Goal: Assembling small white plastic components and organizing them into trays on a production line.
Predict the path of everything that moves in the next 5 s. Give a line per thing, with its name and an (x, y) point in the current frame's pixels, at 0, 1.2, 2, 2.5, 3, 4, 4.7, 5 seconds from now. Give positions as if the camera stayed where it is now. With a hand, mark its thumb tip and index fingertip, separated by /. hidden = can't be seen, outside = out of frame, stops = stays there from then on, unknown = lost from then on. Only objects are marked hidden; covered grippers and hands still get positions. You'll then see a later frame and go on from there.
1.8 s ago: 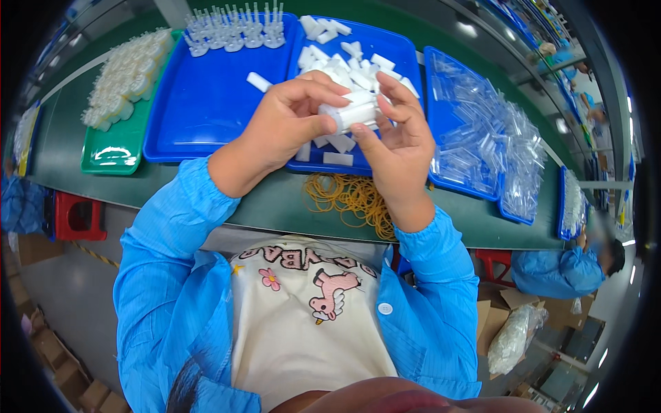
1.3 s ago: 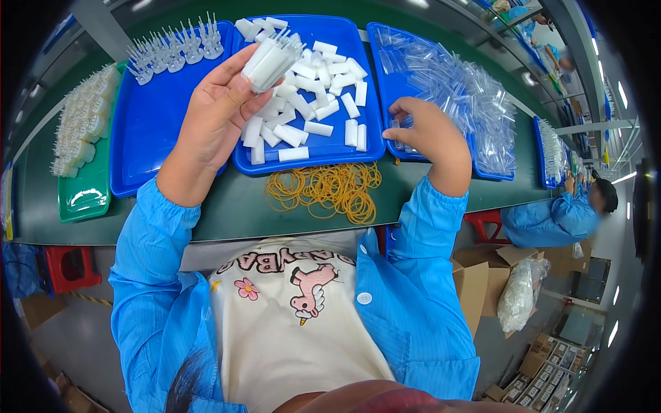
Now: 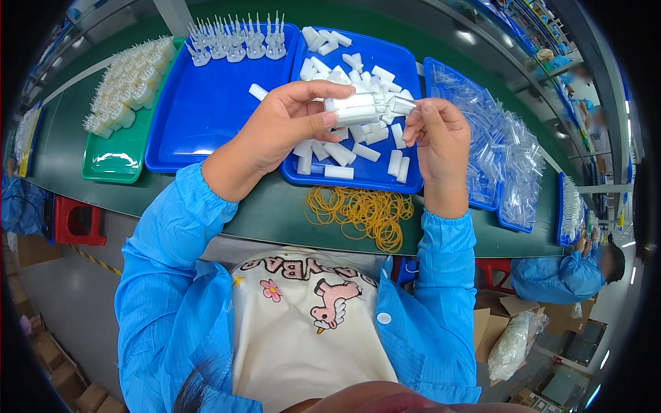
round white plastic assembly with clear sleeves: (354, 108) (352, 115) (355, 123) (353, 123) (361, 130) (357, 138) (332, 106) (347, 128)
bunch of clear plastic sleeves: (402, 105) (388, 114) (382, 123) (385, 122) (389, 120) hidden hidden hidden
left hand: (338, 118)/(351, 93) (335, 131)/(358, 112) (338, 137)/(360, 119) (338, 136)/(357, 120) (341, 148)/(364, 129) (347, 181)/(352, 137) (341, 139)/(359, 76) (342, 151)/(372, 108)
right hand: (427, 107)/(415, 103) (406, 112)/(397, 114) (398, 117)/(390, 118) (399, 119)/(398, 119) (398, 115)/(395, 115) (358, 159)/(382, 122) (433, 117)/(435, 111) (430, 119)/(432, 108)

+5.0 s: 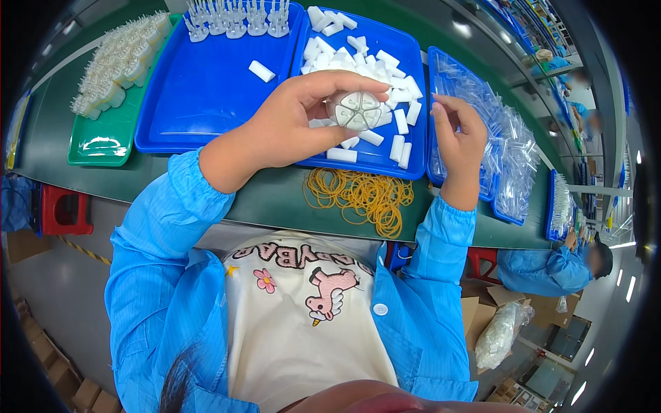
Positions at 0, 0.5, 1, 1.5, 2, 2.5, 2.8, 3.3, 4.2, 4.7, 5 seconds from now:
round white plastic assembly with clear sleeves: (356, 110) (354, 122) (354, 123) (348, 126) (347, 127) (351, 137) (351, 136) (340, 103) (335, 198) (297, 205) (284, 200)
yellow rubber band: hidden hidden hidden hidden hidden hidden hidden hidden (417, 160) (319, 191) (315, 193)
left hand: (349, 134)/(385, 92) (347, 138)/(381, 104) (344, 135)/(377, 108) (336, 137)/(374, 113) (337, 141)/(373, 114) (348, 162)/(379, 125) (347, 163)/(378, 125) (359, 142)/(371, 108) (358, 222)/(352, 201) (329, 248)/(316, 210) (313, 243)/(303, 180)
right hand: (435, 108)/(438, 98) (370, 155)/(386, 133) (371, 146)/(385, 134) (380, 147)/(385, 139) (378, 147)/(384, 138) (374, 160)/(380, 148) (369, 159)/(382, 151) (442, 164)/(450, 155) (434, 167)/(436, 167) (338, 197)/(342, 194) (332, 203)/(338, 199)

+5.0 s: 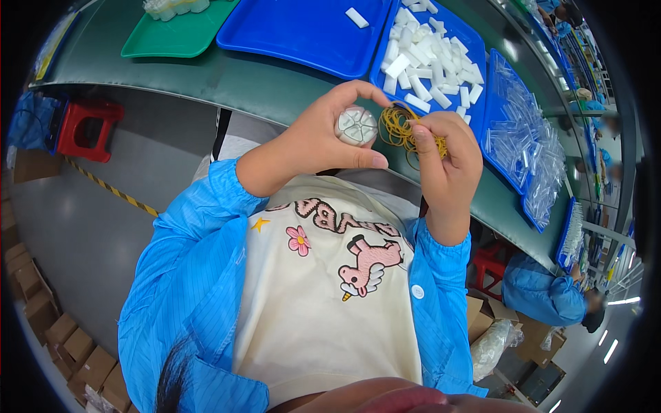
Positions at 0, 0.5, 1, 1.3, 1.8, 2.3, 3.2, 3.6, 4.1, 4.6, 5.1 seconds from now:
round white plastic assembly with clear sleeves: (356, 127) (356, 126) (334, 169) (366, 184) (363, 170) (367, 149) (217, 0) hidden hidden hidden hidden
yellow rubber band: (398, 120) (396, 118) (413, 142) (362, 182) (353, 165) (353, 144) hidden hidden hidden hidden hidden
white plastic wedge piece: (356, 18) (356, 18) (356, 18) (356, 18) (356, 18) (356, 18) (356, 18) (356, 18) (369, 25) hidden hidden
left hand: (383, 167)/(386, 108) (384, 170)/(387, 101) (330, 222)/(349, 190) (362, 216)/(380, 190) (361, 186)/(378, 148) (352, 160)/(368, 107) outside outside outside outside outside
right hand: (412, 131)/(418, 129) (416, 126)/(420, 126) (466, 110)/(462, 119) (380, 223)/(365, 221) (407, 199)/(398, 148) (358, 173)/(377, 139) (450, 163)/(451, 162) (430, 114)/(434, 111) (375, 33)/(373, 14) (364, 27)/(354, 15) (450, 45)/(447, 28)

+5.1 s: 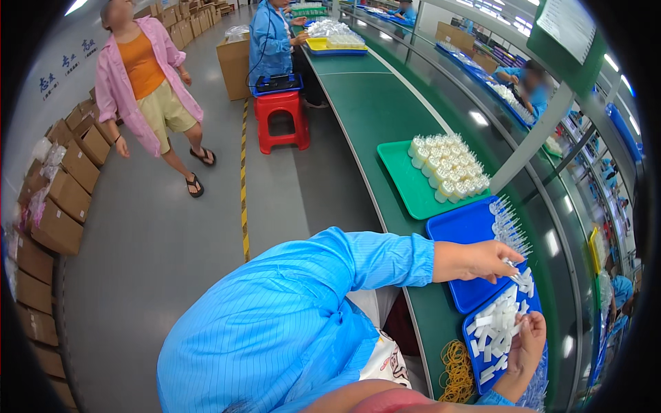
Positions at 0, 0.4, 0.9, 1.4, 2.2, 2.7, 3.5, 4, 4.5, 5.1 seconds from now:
translucent round base with pins: (510, 269) (528, 297) (526, 310) (517, 323) (526, 310) (522, 323) (528, 309) (525, 315) (519, 325) (526, 312)
white plastic wedge piece: hidden hidden (527, 335) (514, 329) (519, 315) hidden hidden hidden hidden hidden
white plastic wedge piece: hidden hidden hidden hidden (497, 348) (519, 338) hidden hidden hidden hidden
white plastic wedge piece: hidden hidden hidden hidden hidden hidden (504, 346) (520, 339) (514, 338) hidden
left hand: (512, 275)/(521, 262) (523, 308)/(532, 297) (513, 307)/(523, 296) (501, 324)/(511, 315) (515, 305)/(523, 297) (504, 320)/(518, 312) (517, 303)/(524, 295) (516, 307)/(523, 300) (502, 324)/(515, 314) (513, 307)/(521, 298)
right hand: (521, 323)/(528, 311) (530, 340)/(537, 331) (521, 347)/(525, 342) (504, 341)/(512, 335) (494, 353)/(500, 346) (521, 345)/(527, 341) (503, 350)/(510, 344) (519, 350)/(522, 345) (513, 348)/(521, 341) (494, 353)/(503, 347)

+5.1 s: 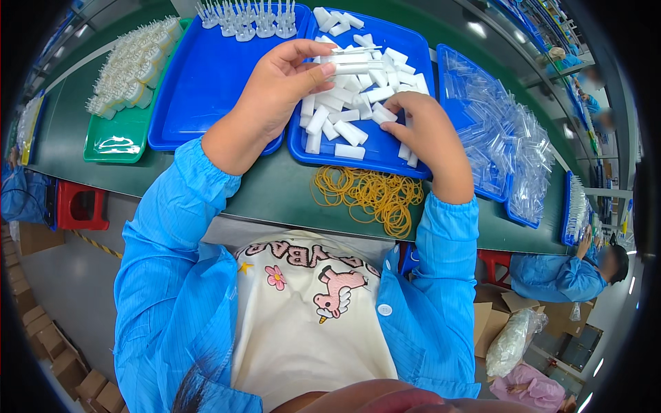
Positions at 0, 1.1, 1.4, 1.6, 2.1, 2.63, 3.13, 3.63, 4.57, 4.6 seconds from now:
translucent round base with pins: (347, 62) (359, 82) (362, 92) (363, 92) (354, 70) (349, 69) (360, 82) (360, 86) stops
white plastic wedge piece: (383, 114) (413, 88) (397, 95) (400, 95) hidden hidden hidden hidden hidden hidden
white plastic wedge piece: hidden hidden hidden hidden (405, 91) (404, 97) (406, 81) (389, 92) (399, 95) (399, 95)
left hand: (332, 69)/(333, 49) (342, 87)/(351, 63) (341, 99)/(354, 77) (342, 100)/(354, 77) (341, 74)/(345, 50) (335, 69)/(341, 52) (342, 91)/(353, 58) (344, 93)/(356, 65) stops
right hand: (391, 121)/(393, 105) (419, 94)/(423, 74) (403, 101)/(412, 86) (406, 103)/(414, 89) (410, 92)/(414, 83) (399, 109)/(402, 98) (420, 93)/(420, 80) (401, 105)/(403, 88) (407, 110)/(408, 88) (408, 110)/(408, 87)

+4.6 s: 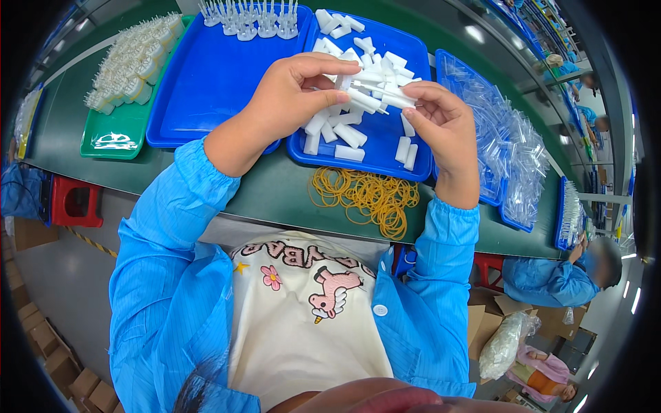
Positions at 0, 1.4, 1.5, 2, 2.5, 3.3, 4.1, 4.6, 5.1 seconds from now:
translucent round base with pins: (362, 90) (343, 72) (349, 71) (352, 77) (359, 90) (358, 104) (364, 106) (364, 114) (356, 77)
bunch of clear plastic sleeves: hidden (452, 123) (456, 119) (427, 92) (400, 95) (388, 104) (400, 98) hidden hidden
left hand: (342, 99)/(358, 71) (331, 62)/(340, 52) (334, 63)/(343, 54) (339, 74)/(346, 63) (348, 87)/(354, 76) (345, 103)/(362, 93) (354, 126)/(364, 100) (347, 147)/(354, 113) (340, 85)/(347, 60)
right hand: (406, 113)/(406, 91) (447, 128)/(448, 119) (452, 121)/(450, 115) (442, 101)/(439, 87) (420, 99)/(415, 90) (405, 106)/(401, 99) (390, 109)/(410, 91) (360, 129)/(390, 103) (463, 126)/(467, 101)

